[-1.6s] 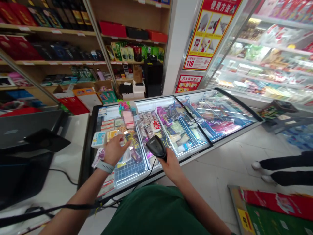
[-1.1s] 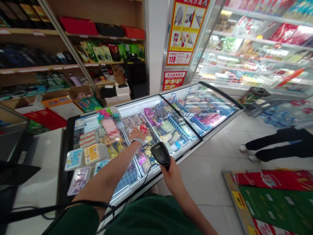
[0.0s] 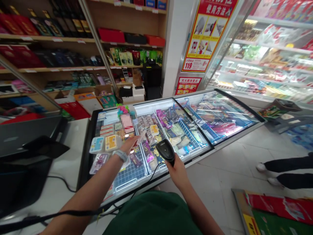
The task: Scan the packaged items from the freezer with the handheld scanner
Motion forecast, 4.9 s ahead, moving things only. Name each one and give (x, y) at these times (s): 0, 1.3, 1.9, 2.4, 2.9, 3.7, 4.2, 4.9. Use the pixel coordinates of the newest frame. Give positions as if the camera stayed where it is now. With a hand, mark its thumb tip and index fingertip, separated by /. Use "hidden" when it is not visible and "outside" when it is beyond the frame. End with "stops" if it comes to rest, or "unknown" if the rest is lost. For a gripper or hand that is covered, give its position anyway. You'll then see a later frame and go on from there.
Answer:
black handheld barcode scanner: (166, 151) (139, 166) (141, 164) (143, 160) (144, 160) (170, 144) (183, 150) (179, 150)
small clear box with red label: hidden (115, 156) (114, 154) (98, 158) (116, 159) stops
right hand: (168, 161)/(168, 156) (145, 176)/(142, 169) (147, 173)/(146, 168) (148, 169)/(148, 165) (149, 169)/(149, 165) (172, 153)/(172, 147) (184, 157)/(184, 153) (179, 158)/(179, 153)

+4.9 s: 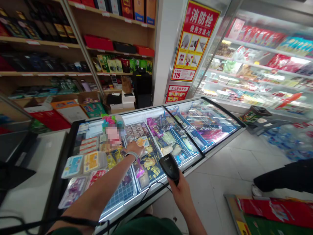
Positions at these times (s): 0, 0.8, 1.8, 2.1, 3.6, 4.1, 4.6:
black handheld barcode scanner: (170, 167) (131, 182) (129, 183) (130, 182) (170, 173) (168, 172) (163, 171)
small clear box with yellow label: (142, 142) (102, 167) (71, 167) (70, 167) (72, 165) stops
small clear box with blue label: hidden (135, 151) (135, 151) (135, 151) (147, 141) (146, 140) (145, 139)
left hand: (144, 144)/(139, 141) (97, 184)/(85, 175) (76, 179)/(56, 176) (73, 174)/(58, 174) (152, 143)/(148, 141) unknown
right hand: (170, 177)/(170, 170) (135, 194)/(134, 185) (134, 194)/(133, 187) (134, 192)/(134, 185) (169, 184)/(170, 176) (168, 185)/(169, 177) (164, 183)/(166, 177)

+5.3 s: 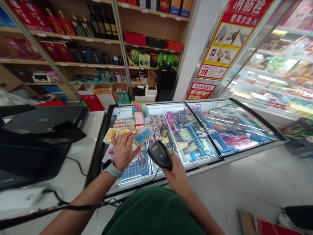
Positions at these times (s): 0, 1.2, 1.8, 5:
black handheld barcode scanner: (160, 155) (152, 159) (155, 160) hidden
small clear box with blue label: (143, 136) (118, 134) (123, 134) (122, 135)
left hand: (139, 144)/(137, 133) (122, 143)/(111, 136) (126, 140)/(117, 134) unknown
right hand: (164, 165)/(164, 160) (157, 170)/(155, 163) (161, 170)/(159, 163) (146, 123)/(140, 114)

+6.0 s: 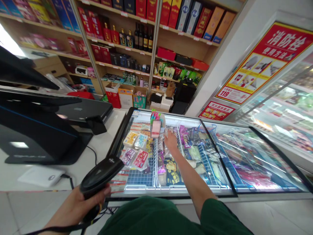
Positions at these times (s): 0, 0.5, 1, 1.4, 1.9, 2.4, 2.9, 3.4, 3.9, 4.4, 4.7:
black handheld barcode scanner: (101, 176) (110, 163) (108, 171) (111, 167) (119, 165) (126, 155) (147, 162) (161, 166) (161, 166) stops
small clear box with red label: (141, 159) (141, 159) (141, 159) (143, 159) (143, 158) (144, 159) (169, 155) (176, 156) stops
left hand: (113, 186)/(109, 186) (119, 175)/(117, 171) (117, 181)/(114, 184) (119, 178)/(116, 177) (125, 178)/(122, 176) (128, 169)/(129, 161) (146, 174)/(144, 162) (161, 178)/(159, 167) (161, 177)/(158, 168) (156, 176)/(156, 168) (156, 174)/(156, 166)
right hand: (166, 136)/(168, 131) (144, 166)/(153, 155) (136, 172)/(146, 154) (140, 170)/(147, 154) (135, 168)/(146, 155) (141, 168)/(146, 158) (176, 160)/(170, 159) (183, 160)/(177, 159) (182, 160)/(176, 159) stops

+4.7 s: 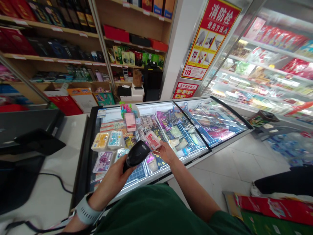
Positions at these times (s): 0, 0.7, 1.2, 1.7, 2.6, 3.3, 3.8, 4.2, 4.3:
black handheld barcode scanner: (137, 155) (137, 154) (131, 158) (112, 163) (96, 163) (96, 164) (94, 165) (71, 179) (69, 181)
small clear box with red label: (153, 140) (151, 141) (155, 138) (158, 132) stops
left hand: (136, 164)/(135, 157) (136, 164)/(135, 156) (127, 169)/(128, 159) (112, 175)/(112, 165) (102, 173)/(99, 168) (102, 175)/(99, 169) (99, 178)/(96, 172) (80, 190)/(78, 186) (78, 192)/(77, 187)
right hand: (160, 142)/(155, 142) (159, 142)/(155, 142) (159, 139)/(157, 140) (158, 136)/(160, 133) (132, 150)/(139, 143) (116, 169)/(126, 147) (118, 168)/(126, 155) stops

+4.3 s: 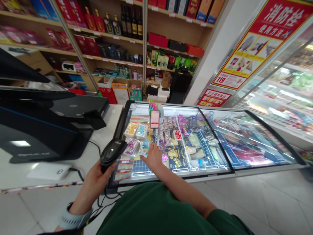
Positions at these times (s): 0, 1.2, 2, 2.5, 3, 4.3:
black handheld barcode scanner: (112, 152) (154, 157) (150, 151) (127, 156) (114, 165) (155, 152)
small clear box with blue label: (145, 148) (170, 144) (172, 138) (178, 134) stops
small clear box with blue label: hidden hidden hidden (145, 148) (145, 148) (165, 141)
left hand: (117, 162)/(115, 158) (154, 167)/(151, 156) (151, 160)/(147, 153) (131, 165)/(126, 161) (119, 175)/(114, 170) (152, 161)/(151, 156)
right hand: (141, 156)/(149, 146) (174, 143)/(169, 147) (176, 140)/(173, 140) (178, 137)/(184, 134) (153, 148)/(157, 151) (170, 146)/(170, 146)

